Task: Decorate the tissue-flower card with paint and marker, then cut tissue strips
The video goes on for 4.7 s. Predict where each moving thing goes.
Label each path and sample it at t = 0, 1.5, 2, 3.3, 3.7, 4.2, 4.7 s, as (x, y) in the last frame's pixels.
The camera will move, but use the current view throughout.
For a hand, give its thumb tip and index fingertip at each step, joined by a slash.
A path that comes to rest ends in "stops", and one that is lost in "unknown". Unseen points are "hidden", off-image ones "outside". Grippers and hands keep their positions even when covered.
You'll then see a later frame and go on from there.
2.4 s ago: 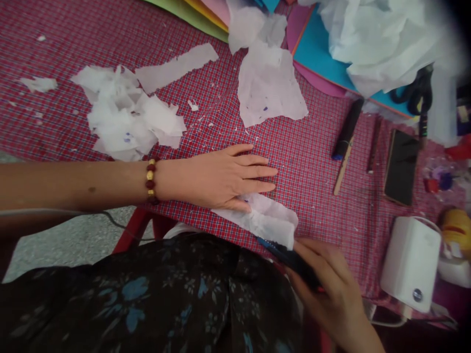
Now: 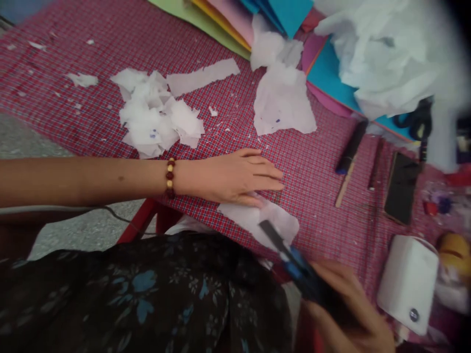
blue and black utility knife: (303, 275) (317, 202) (311, 197) stops
folded pale pink tissue piece: (261, 220) (262, 228) (277, 233) (262, 228) (256, 226) (254, 223) (260, 227)
left hand: (235, 200)/(255, 191) (219, 88)/(217, 81) (232, 242)/(253, 241) (214, 203)/(215, 203) (208, 201)/(211, 197) (205, 199)/(212, 186) (209, 197)/(208, 202)
right hand: (282, 288)/(281, 265) (295, 198)/(295, 182) (272, 249)/(261, 236) (272, 231)/(267, 234) (269, 226)/(265, 226) (264, 225)/(260, 224) (270, 229)/(269, 235)

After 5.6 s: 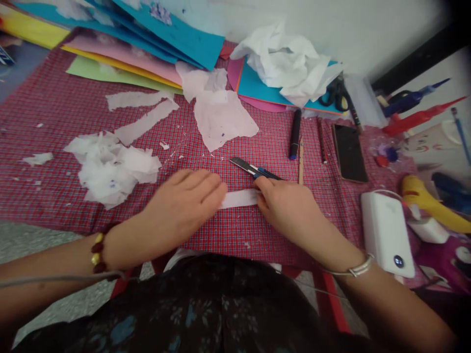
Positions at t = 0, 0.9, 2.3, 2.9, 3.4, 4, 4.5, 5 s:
blue and black utility knife: (259, 173) (287, 190) (280, 217) (274, 219) (271, 222) (268, 235) (279, 228) (306, 226)
folded pale pink tissue piece: (237, 198) (229, 198) (239, 196) (240, 200) (236, 202) (230, 194) (233, 198) (250, 202)
left hand: (189, 201)/(194, 189) (172, 198)/(168, 194) (213, 193)/(206, 199) (224, 193)/(226, 178) (224, 191)/(239, 174) (225, 177)/(234, 164) (205, 183)/(198, 187) (234, 189)/(227, 191)
right hand: (236, 187)/(231, 187) (270, 200)/(268, 181) (268, 223)/(262, 205) (259, 223)/(252, 205) (257, 229)/(251, 209) (254, 244)/(250, 225) (263, 235)/(261, 216) (290, 234)/(287, 214)

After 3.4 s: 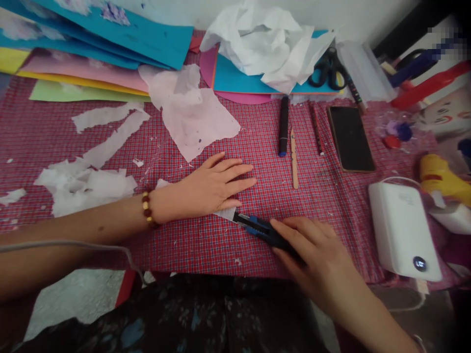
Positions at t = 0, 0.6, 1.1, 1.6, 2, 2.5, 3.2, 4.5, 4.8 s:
blue and black utility knife: (265, 232) (264, 248) (277, 239) (310, 234) (305, 229) (283, 226) (271, 217) (253, 205) (250, 203)
folded pale pink tissue piece: (224, 213) (214, 207) (221, 208) (239, 211) (226, 211) (207, 208) (205, 212) (206, 205) (208, 202)
left hand: (212, 200)/(227, 179) (206, 189)/(216, 171) (189, 196)/(180, 201) (220, 199)/(212, 202) (214, 198)/(209, 199) (188, 194)/(181, 200) (185, 199)/(180, 206) (185, 196)/(190, 167) (200, 195)/(209, 172)
right hand: (251, 240)/(242, 219) (249, 258)/(242, 238) (259, 246)/(254, 226) (289, 243)/(284, 221) (286, 236)/(279, 213) (268, 233)/(260, 213) (255, 221)/(245, 204) (243, 214)/(231, 198) (241, 213)/(229, 198)

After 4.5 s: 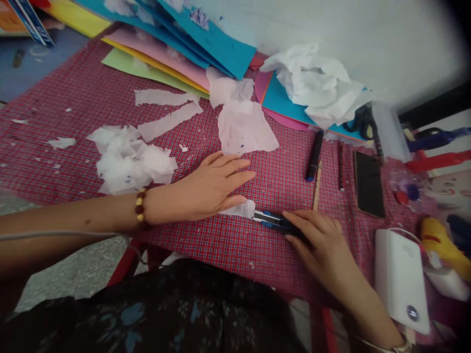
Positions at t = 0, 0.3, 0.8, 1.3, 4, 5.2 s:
blue and black utility knife: (278, 223) (277, 220) (271, 225) (273, 244) (264, 219) (264, 226)
folded pale pink tissue piece: (235, 210) (232, 208) (232, 207) (232, 208) hidden (223, 201)
left hand: (219, 197)/(226, 173) (227, 199)/(239, 182) stops
right hand: (262, 229)/(254, 211) (261, 227)/(252, 210) (256, 234)/(249, 217) (254, 254)/(250, 233) (245, 230)/(238, 212) (247, 240)/(239, 219)

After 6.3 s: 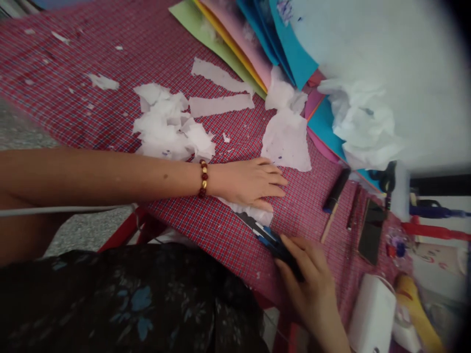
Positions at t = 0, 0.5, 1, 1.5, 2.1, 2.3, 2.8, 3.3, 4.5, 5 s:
blue and black utility knife: (276, 246) (312, 273) (325, 286) (318, 278) (315, 272) (315, 269) (309, 260) (303, 251) (295, 258) (300, 254)
folded pale pink tissue piece: (247, 211) (266, 229) (284, 231) (297, 235) (293, 232) (293, 231) (290, 229) (292, 230) (282, 225) (280, 223)
left hand: (247, 205)/(259, 194) (233, 214)/(234, 214) (286, 225)/(284, 221) (258, 210)/(251, 213) (252, 209)/(258, 212) (254, 210)/(259, 212) (252, 203)/(261, 207) (255, 203)/(264, 210) (266, 204)/(278, 199) (281, 205)/(279, 201)
right hand: (255, 254)/(253, 233) (284, 277)/(288, 258) (294, 282)/(301, 264) (296, 275)/(295, 256) (292, 269)/(294, 250) (291, 265)/(293, 246) (288, 256)/(289, 238) (286, 244)/(282, 224) (279, 260)/(277, 238) (281, 253)/(281, 234)

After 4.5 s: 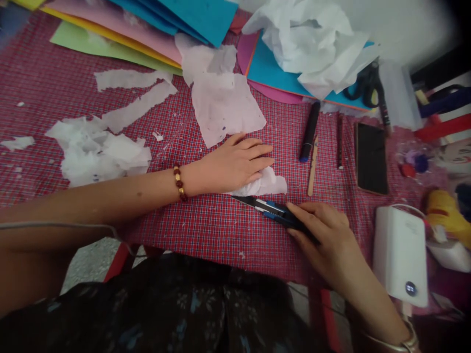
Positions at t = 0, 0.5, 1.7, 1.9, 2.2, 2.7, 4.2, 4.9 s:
blue and black utility knife: (280, 214) (283, 208) (278, 196) (273, 195) (268, 192) (268, 195) (265, 196) (263, 218)
folded pale pink tissue piece: (258, 185) (251, 185) (243, 178) (243, 178) (242, 177) (246, 177) (246, 182) (251, 185)
left hand: (232, 171)/(246, 160) (239, 166)/(245, 162) (190, 179)/(224, 170) (194, 177)/(224, 168) (192, 178)/(223, 168) (217, 183)/(228, 171) (227, 181)/(244, 166) (229, 178)/(245, 162)
right hand: (265, 222)/(256, 201) (266, 214)/(259, 194) (258, 203)/(250, 186) (253, 202)/(244, 184) (248, 200)/(239, 181) (247, 202)/(240, 186) (245, 202)/(238, 187) (242, 227)/(240, 210)

